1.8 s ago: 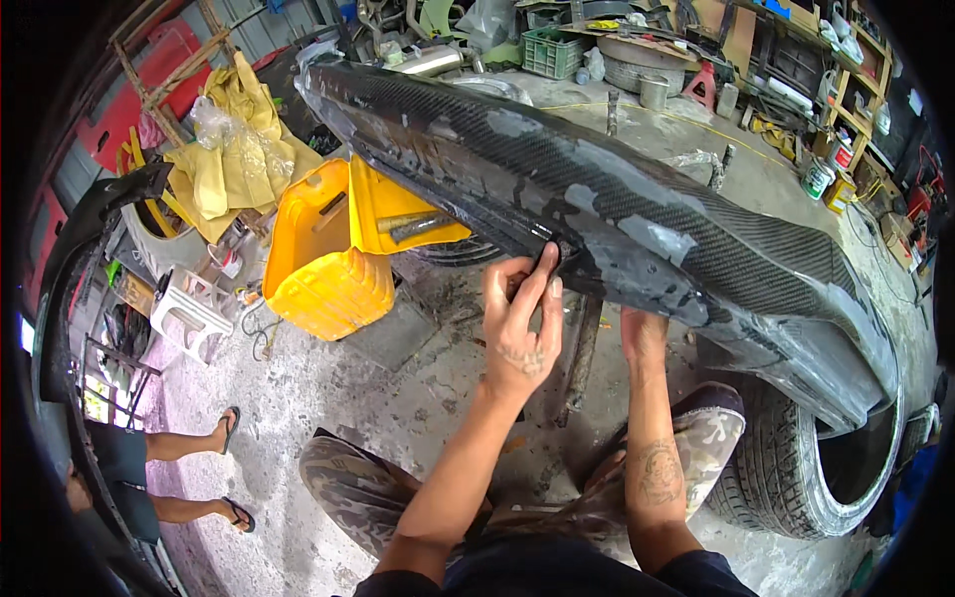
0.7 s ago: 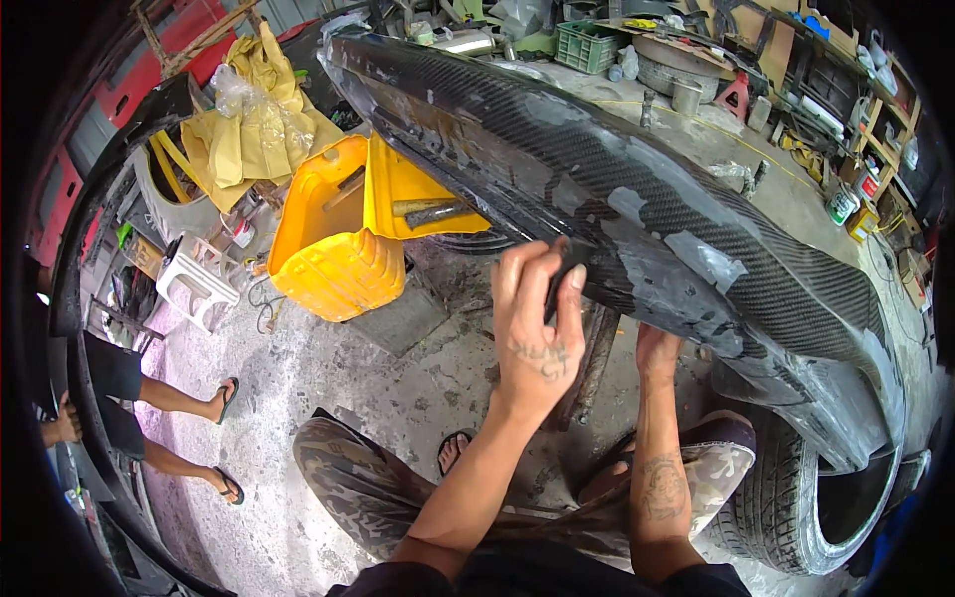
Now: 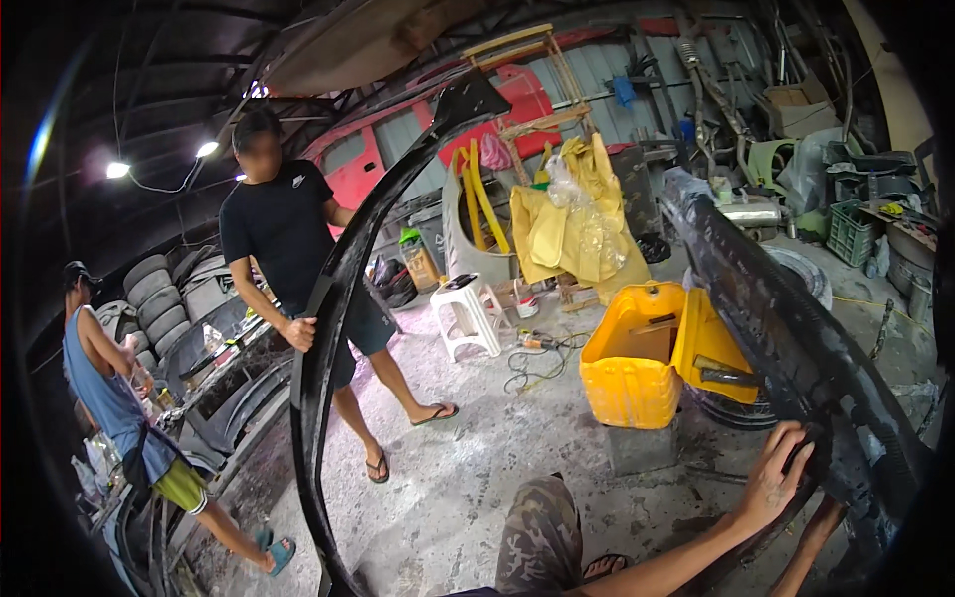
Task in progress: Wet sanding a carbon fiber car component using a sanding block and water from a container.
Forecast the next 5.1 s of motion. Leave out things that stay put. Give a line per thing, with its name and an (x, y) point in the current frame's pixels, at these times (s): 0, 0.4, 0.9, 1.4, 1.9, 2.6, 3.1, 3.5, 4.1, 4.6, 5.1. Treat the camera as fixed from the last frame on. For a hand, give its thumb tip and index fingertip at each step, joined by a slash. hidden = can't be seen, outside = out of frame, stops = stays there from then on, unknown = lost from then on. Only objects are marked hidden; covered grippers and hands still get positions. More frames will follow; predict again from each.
black sanding block: (806, 460) (799, 460) (790, 460) (795, 446) (792, 454) (795, 448) (790, 455) (791, 441) (794, 461) (782, 452) (790, 444)
right hand: (847, 495)/(852, 482) (818, 504)/(819, 497) (836, 512)/(845, 486) (839, 509)/(851, 482) (840, 514)/(853, 482) (839, 519)/(850, 489) (837, 521)/(846, 490) (834, 521)/(847, 493) (834, 519)/(844, 493) (825, 523)/(837, 498) (823, 524)/(836, 500)

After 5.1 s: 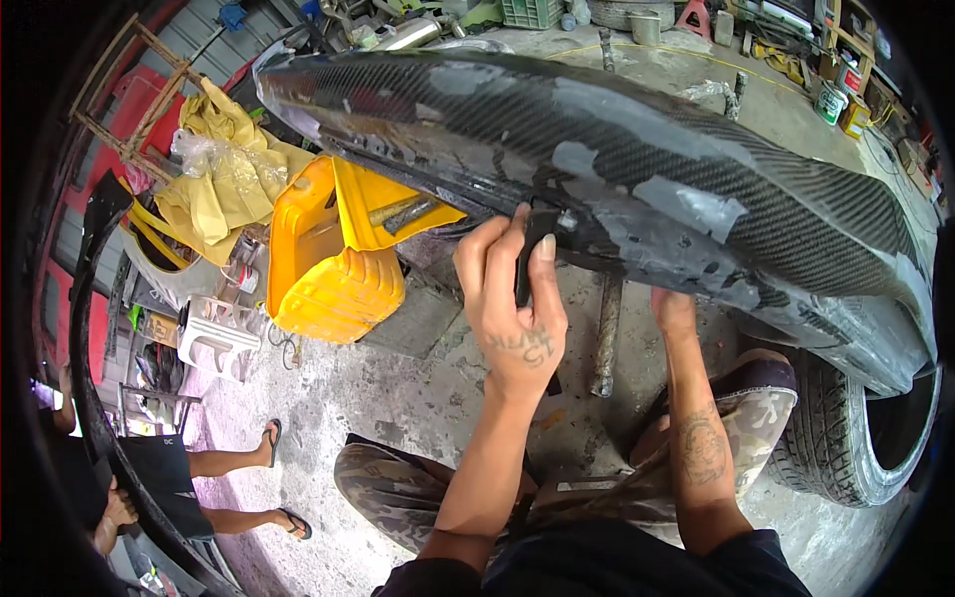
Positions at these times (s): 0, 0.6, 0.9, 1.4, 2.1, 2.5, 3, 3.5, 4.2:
black sanding block: (533, 246) (560, 268) (537, 253) (534, 251) (550, 252) (538, 279) (312, 279) (335, 239) (541, 251)
left hand: (551, 248)/(536, 228) (564, 250)/(548, 233) (559, 247)/(546, 228) (556, 251)/(542, 227) (567, 252)/(552, 220) (534, 278)/(514, 266) (323, 277)/(322, 279) (348, 254)/(345, 235) (563, 249)/(542, 221)

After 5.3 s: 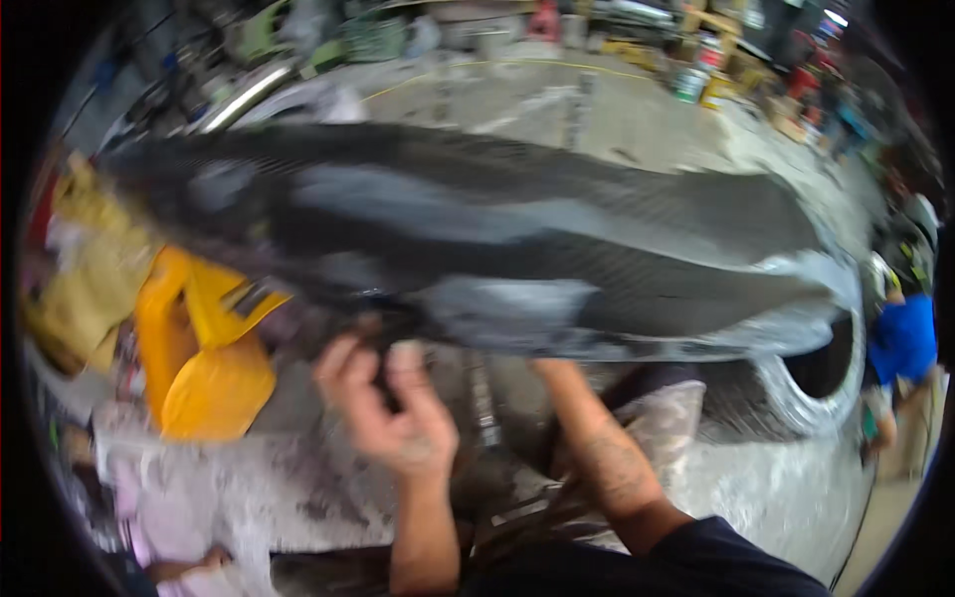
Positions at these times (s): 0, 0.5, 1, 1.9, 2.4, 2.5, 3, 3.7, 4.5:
black sanding block: (388, 366) (369, 349) (395, 334) (391, 345) (397, 359) (404, 352) (394, 344) (415, 368) (181, 360)
left hand: (401, 345)/(372, 340) (382, 329)/(356, 318) (402, 325)/(379, 312) (400, 329)/(375, 305) (390, 326)/(372, 318) (397, 335)/(381, 326) (393, 334)/(372, 314) (408, 359)/(386, 345) (191, 373)/(162, 342)

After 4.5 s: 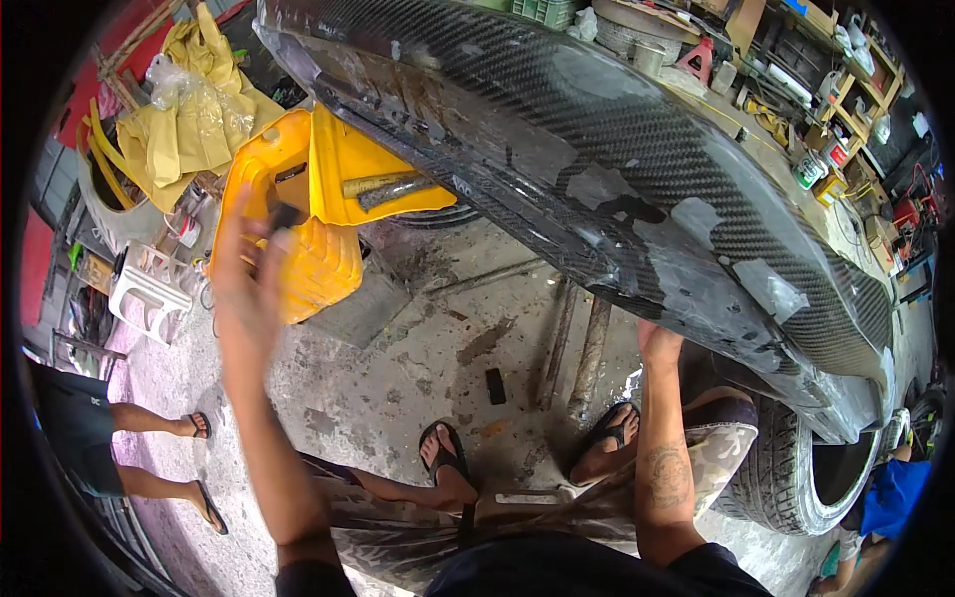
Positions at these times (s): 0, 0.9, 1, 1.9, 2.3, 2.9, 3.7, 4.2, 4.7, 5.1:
black sanding block: (281, 219) (429, 329) (466, 328) (569, 288) (575, 299) (561, 282) (573, 295) (585, 281) (480, 333) (590, 303)
left hand: (288, 237)/(267, 193) (435, 336)/(430, 322) (462, 329)/(456, 313) (582, 282)/(574, 244) (581, 288)/(570, 249) (580, 279)/(571, 240) (585, 281)/(579, 243) (588, 283)/(582, 248) (488, 330)/(472, 306) (590, 295)/(583, 259)
right hand: (678, 297)/(665, 265) (659, 293)/(646, 262) (663, 295)/(651, 261) (648, 299)/(648, 270) (649, 295)/(645, 270) (656, 298)/(650, 268) (662, 299)/(654, 265) (652, 299)/(651, 268) (640, 318)/(647, 288) (729, 354)/(820, 233)

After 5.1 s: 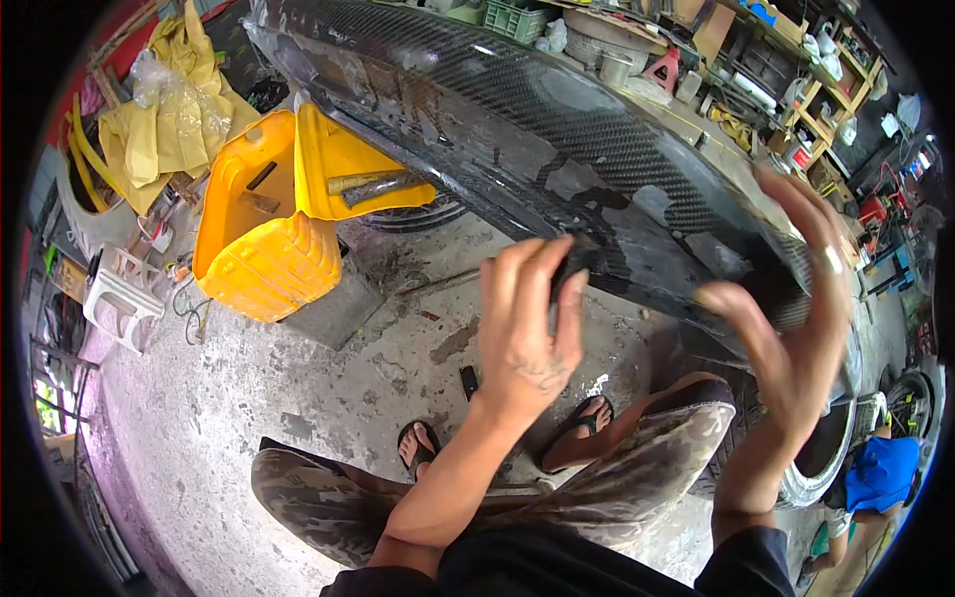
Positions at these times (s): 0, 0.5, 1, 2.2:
left hand: (565, 272)/(559, 239) (561, 264)/(554, 232) (559, 253)/(549, 227) (559, 256)/(551, 230)
right hand: (690, 308)/(761, 203) (701, 247)/(713, 157) (690, 236)/(705, 153) (694, 243)/(706, 162)

